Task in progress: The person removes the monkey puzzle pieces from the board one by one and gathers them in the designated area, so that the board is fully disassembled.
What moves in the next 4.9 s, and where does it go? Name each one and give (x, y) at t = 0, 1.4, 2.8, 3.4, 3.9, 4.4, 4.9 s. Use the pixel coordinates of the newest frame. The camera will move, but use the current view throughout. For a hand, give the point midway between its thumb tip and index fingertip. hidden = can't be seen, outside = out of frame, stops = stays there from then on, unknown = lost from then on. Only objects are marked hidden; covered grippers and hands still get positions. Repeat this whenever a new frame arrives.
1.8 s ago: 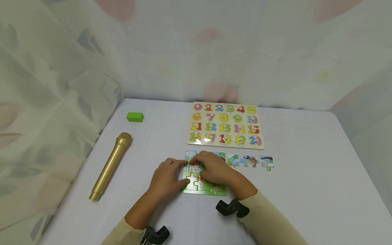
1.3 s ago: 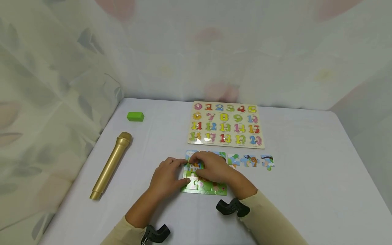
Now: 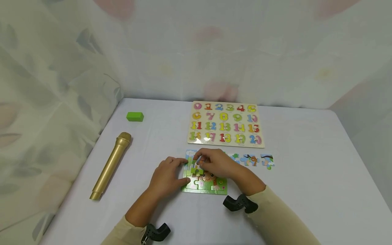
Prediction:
jigsaw piece with small house: (197, 169) (231, 172) (234, 175) stops
left hand: (183, 172) (183, 172) (183, 172) (183, 172) (187, 172) (195, 173) (195, 173)
right hand: (192, 163) (227, 168) (229, 172) (230, 171) (220, 167) (201, 165) (204, 167)

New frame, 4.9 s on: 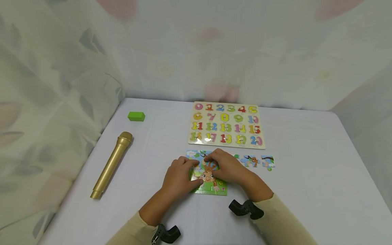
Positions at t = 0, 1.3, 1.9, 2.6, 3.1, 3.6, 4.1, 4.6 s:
jigsaw piece with monkey face: (207, 174) (207, 173) (208, 173) (221, 174) (234, 176) (247, 177) (253, 179) (253, 180)
right hand: (204, 168) (202, 165) (205, 164) (217, 163) (229, 165) (244, 168) (251, 170) (249, 170)

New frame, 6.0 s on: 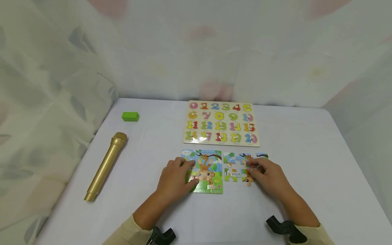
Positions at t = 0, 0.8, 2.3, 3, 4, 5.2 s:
jigsaw piece with monkey ear: (216, 173) (216, 173) (214, 170) (213, 169) (220, 171) (249, 175)
left hand: (192, 172) (200, 174) stops
right hand: (245, 168) (220, 167) (208, 170) (207, 169) (220, 167) (245, 173)

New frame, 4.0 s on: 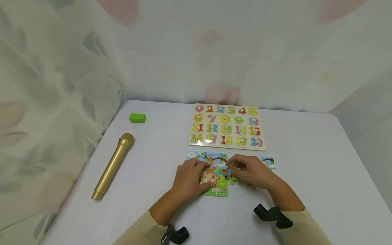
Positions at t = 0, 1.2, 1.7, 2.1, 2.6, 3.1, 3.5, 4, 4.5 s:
jigsaw piece with monkey ear: (225, 174) (255, 178) (261, 179) (267, 181) stops
left hand: (208, 176) (208, 176) (208, 176) (208, 175) (208, 175) (208, 176) (208, 175) (207, 176) (199, 173)
right hand: (225, 170) (250, 176) (259, 177) (263, 177) (266, 178) (265, 178) (264, 178) (263, 177) (241, 173)

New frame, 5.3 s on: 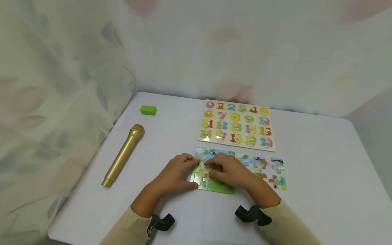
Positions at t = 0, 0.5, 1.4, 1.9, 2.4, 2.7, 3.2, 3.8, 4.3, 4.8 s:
green corner jigsaw piece with flowers: (201, 179) (201, 179) (200, 178) (199, 178) (199, 178) (199, 177) (203, 176) (215, 177) (225, 182) (237, 187)
right hand: (203, 170) (200, 174) (200, 174) (197, 174) (196, 173) (196, 172) (199, 170) (212, 171) (223, 175) (235, 181)

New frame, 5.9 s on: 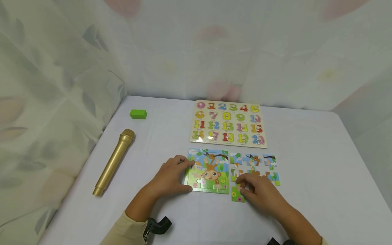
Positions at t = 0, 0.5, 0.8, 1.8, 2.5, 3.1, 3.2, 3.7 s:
left hand: (188, 177) (188, 176) (190, 176) (199, 180) stops
right hand: (235, 189) (236, 187) (230, 182) (203, 180) (204, 182) (201, 179) stops

